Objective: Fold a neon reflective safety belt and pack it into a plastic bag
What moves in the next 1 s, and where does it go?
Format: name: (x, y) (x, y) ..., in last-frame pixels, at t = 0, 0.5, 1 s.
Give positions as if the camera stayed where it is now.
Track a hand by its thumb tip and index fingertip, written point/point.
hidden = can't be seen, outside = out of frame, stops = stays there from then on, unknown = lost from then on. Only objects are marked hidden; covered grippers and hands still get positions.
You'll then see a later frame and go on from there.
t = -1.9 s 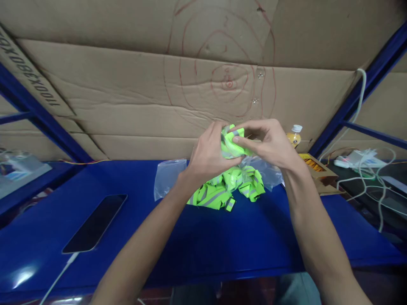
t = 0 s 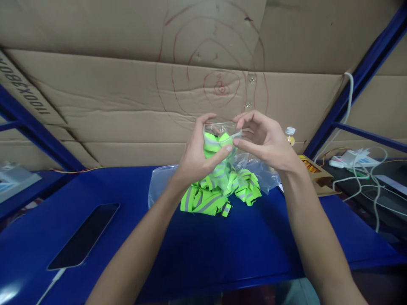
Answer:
left hand: (229, 148)/(218, 118) (229, 143)/(228, 133) (232, 142)/(220, 138)
right hand: (229, 145)/(237, 132) (239, 145)/(246, 138) (232, 135)/(237, 133)

